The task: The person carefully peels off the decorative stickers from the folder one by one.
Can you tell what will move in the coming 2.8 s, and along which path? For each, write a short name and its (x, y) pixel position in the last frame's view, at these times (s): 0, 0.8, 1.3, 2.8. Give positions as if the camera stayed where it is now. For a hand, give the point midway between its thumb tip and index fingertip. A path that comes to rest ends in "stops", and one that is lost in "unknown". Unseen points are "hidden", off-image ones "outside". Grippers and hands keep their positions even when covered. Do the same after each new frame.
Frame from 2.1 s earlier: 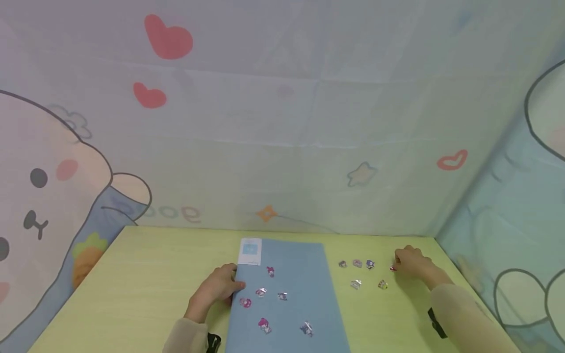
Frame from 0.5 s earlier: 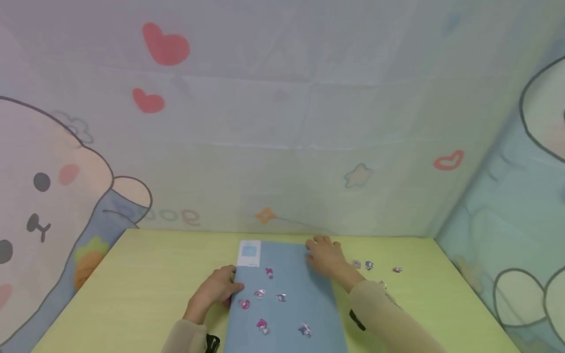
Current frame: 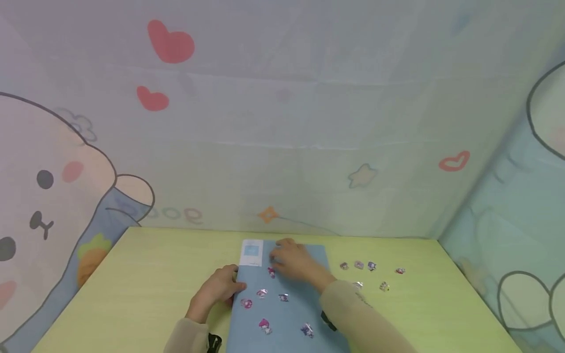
magenta character sticker: (272, 272) (271, 274) (272, 272) (356, 290)
right hand: (281, 256) (278, 265) (281, 262) (357, 276)

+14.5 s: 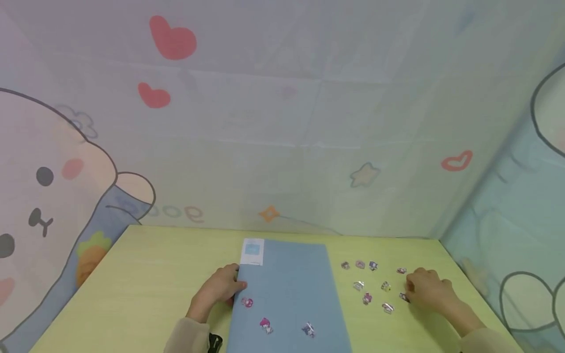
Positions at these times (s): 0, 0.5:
right hand: (407, 283) (386, 277)

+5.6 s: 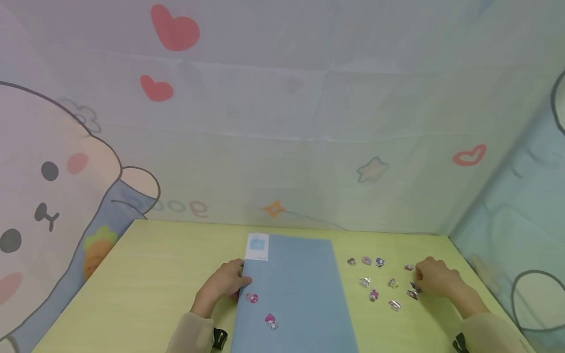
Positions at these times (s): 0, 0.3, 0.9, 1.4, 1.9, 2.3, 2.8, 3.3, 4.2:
pink hooded character sticker: (271, 322) (271, 322) (271, 322) (271, 322) (271, 322) (269, 320) (272, 322) (273, 323) (330, 316)
right hand: (417, 273) (418, 272) (390, 264) (332, 272) (288, 298) (276, 308) (277, 307) (280, 308) (337, 301)

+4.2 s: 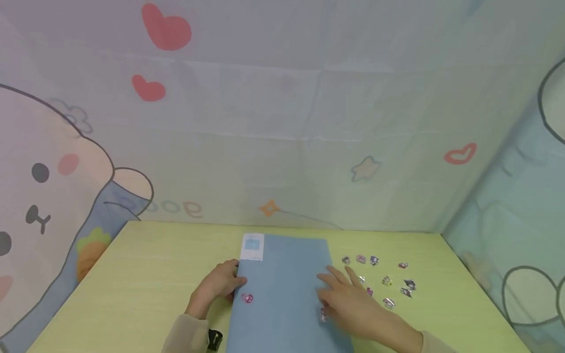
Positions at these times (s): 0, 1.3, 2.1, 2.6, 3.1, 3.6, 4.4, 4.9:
pink hooded character sticker: (324, 315) (366, 321) hidden hidden (367, 319) stops
right hand: (331, 299) (368, 303) (325, 287) (276, 289) (255, 288) (255, 288) (258, 288) (274, 289)

